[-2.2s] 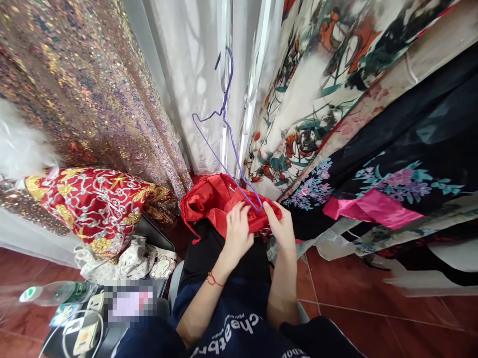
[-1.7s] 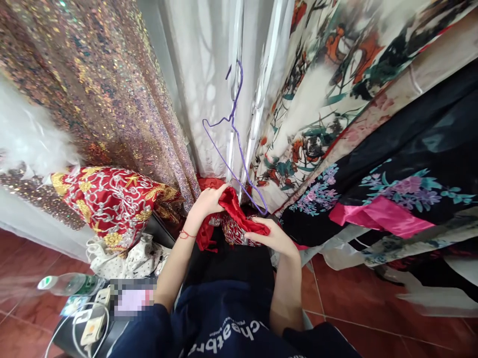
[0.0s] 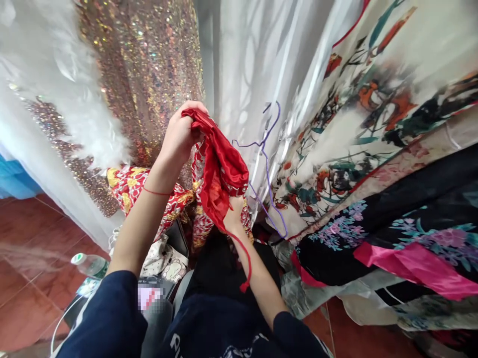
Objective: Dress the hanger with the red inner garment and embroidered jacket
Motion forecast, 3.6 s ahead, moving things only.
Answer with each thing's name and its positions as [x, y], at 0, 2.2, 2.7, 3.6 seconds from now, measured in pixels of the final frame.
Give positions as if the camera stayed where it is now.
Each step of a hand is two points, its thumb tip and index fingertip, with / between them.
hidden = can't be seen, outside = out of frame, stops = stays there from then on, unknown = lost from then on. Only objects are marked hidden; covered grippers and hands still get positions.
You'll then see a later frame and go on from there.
red embroidered skirt with satin lining: [219, 179] [128, 210] [203, 171] [245, 202]
right hand: [216, 190]/[210, 181] [125, 212]/[115, 199] [209, 183]/[209, 187] [253, 220]/[249, 225]

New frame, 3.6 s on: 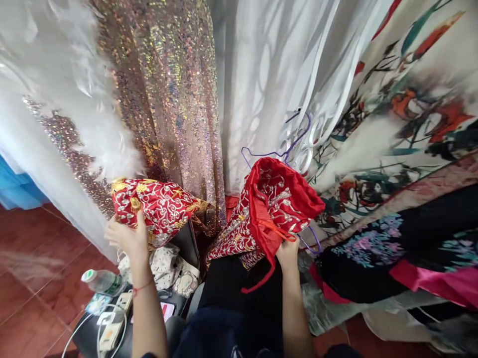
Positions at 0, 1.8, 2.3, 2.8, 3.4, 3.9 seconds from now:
red embroidered skirt with satin lining: [265, 214] [272, 226] [283, 240] [302, 225] [281, 229] [275, 231]
purple wire hanger: [284, 169] [280, 174] [277, 177] [274, 182] [273, 178] [275, 176]
right hand: [276, 234]/[271, 240] [333, 244]/[325, 246] [361, 244]/[346, 241] [402, 198]/[384, 190] [313, 193]/[308, 195] [312, 192]/[309, 196]

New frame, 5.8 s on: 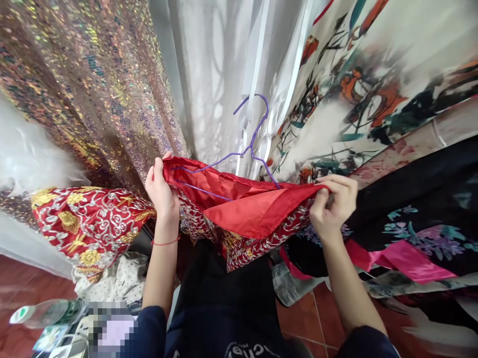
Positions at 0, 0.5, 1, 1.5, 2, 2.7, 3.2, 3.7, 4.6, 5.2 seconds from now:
purple wire hanger: [240, 167] [240, 167] [253, 163] stops
right hand: [322, 189]/[315, 186] [258, 203]/[250, 198] [216, 178]/[212, 180] [205, 173]/[205, 172] [194, 177]/[204, 168] [201, 167]/[210, 171] stops

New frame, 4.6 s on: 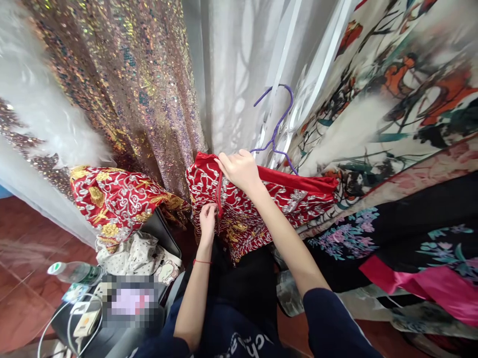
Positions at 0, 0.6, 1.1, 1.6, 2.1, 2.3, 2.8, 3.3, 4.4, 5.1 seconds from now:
left hand: [214, 206]/[216, 206] [212, 204]/[215, 206] [217, 202]/[218, 203] [214, 198]/[216, 201] [214, 196]/[217, 201] [217, 195]/[219, 202] [218, 196]/[218, 198] [220, 191]/[220, 195] [225, 178]/[222, 188] [216, 192]/[219, 197]
right hand: [217, 159]/[223, 165] [217, 158]/[223, 164] [216, 159]/[223, 165] [217, 159]/[223, 165] [217, 160]/[223, 167] [217, 160]/[224, 166] [218, 159]/[223, 165] [218, 160]/[223, 165] [219, 159]/[224, 164] [218, 190]/[216, 198]

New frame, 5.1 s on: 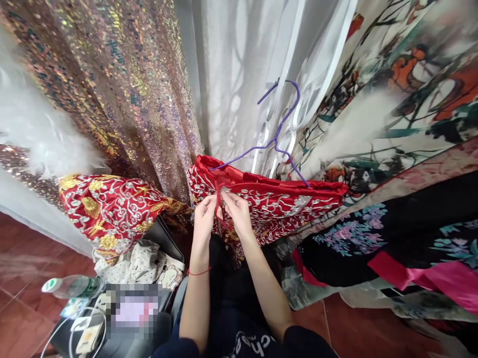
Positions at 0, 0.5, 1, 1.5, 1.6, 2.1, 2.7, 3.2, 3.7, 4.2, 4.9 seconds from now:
left hand: [219, 196]/[222, 200] [217, 202]/[221, 203] [215, 200]/[216, 208] [192, 182]/[206, 186] [197, 190]/[206, 194] [213, 201]/[214, 204] [216, 204]/[216, 206] [218, 199]/[221, 198] [213, 207]/[218, 206] [215, 210]/[216, 207] [212, 205]/[214, 205]
right hand: [222, 194]/[220, 201] [215, 194]/[216, 193] [219, 182]/[222, 192] [215, 189]/[212, 192] [217, 195]/[214, 201] [211, 202]/[222, 223] [216, 190]/[207, 187] [220, 203]/[214, 206] [220, 211]/[217, 211] [217, 214]/[217, 217] [211, 234]/[213, 238]

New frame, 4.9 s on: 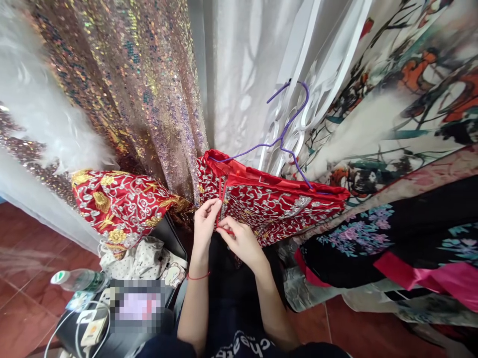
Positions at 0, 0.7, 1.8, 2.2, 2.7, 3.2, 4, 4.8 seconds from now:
left hand: [220, 201]/[221, 202] [218, 205]/[213, 214] [221, 206]/[215, 216] [219, 208]/[215, 217] [221, 206]/[218, 214] [199, 177]/[193, 176] [231, 170]/[232, 173] [224, 166]/[225, 170]
right hand: [219, 230]/[220, 233] [225, 202]/[215, 192] [238, 187]/[235, 188] [219, 191]/[219, 199] [222, 209]/[221, 193] [261, 188]/[256, 190] [238, 171]/[236, 175] [241, 177]/[238, 180]

